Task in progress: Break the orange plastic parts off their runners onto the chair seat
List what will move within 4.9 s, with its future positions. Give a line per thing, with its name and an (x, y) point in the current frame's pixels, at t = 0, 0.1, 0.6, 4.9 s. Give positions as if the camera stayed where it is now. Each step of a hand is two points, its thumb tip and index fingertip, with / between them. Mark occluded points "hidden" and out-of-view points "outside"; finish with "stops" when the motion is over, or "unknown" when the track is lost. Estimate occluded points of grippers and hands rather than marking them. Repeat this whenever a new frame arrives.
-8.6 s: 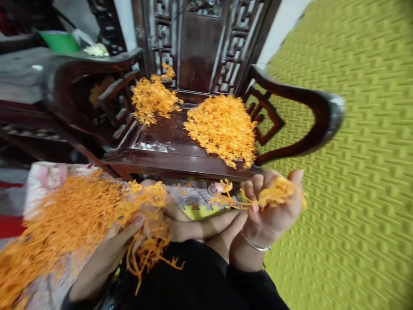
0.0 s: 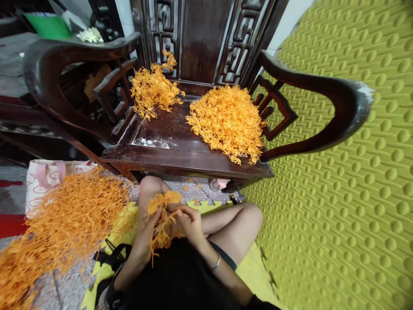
bunch of orange plastic runners with leafy parts: (163, 217) (155, 214) (152, 210) (205, 210)
left hand: (163, 210)/(164, 215) (159, 211)/(158, 215) (158, 208)/(151, 199) (211, 233)/(215, 241)
right hand: (178, 205)/(173, 211) (185, 197)/(183, 199) (197, 184)/(198, 184) (251, 205)/(215, 224)

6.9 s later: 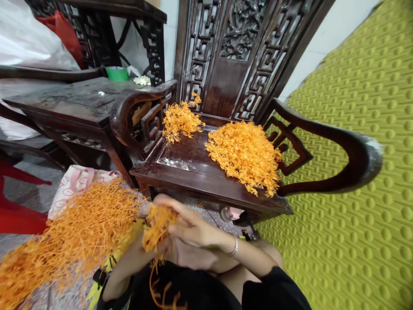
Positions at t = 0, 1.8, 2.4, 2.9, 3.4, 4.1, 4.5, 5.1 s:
bunch of orange plastic runners with leafy parts: (159, 226) hidden (196, 208) (212, 237) (202, 223) (272, 231) (324, 276) (280, 277)

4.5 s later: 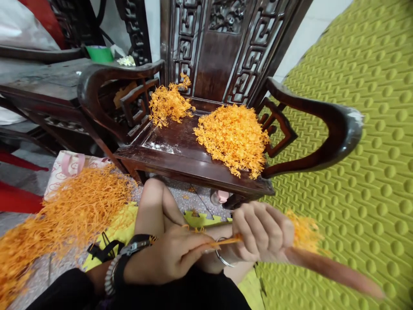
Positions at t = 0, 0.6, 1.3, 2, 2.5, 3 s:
bunch of orange plastic runners with leafy parts: (271, 234) (233, 237) (199, 194) (220, 227) (213, 271) (185, 225)
left hand: (203, 248)/(217, 247) (139, 210)/(137, 203) (139, 203)/(143, 197) (186, 238)/(191, 247) (176, 267)/(157, 273) (161, 227)/(150, 253)
right hand: (325, 253)/(268, 243) (337, 243)/(300, 258) (211, 176)/(198, 203) (312, 241)/(251, 235) unknown

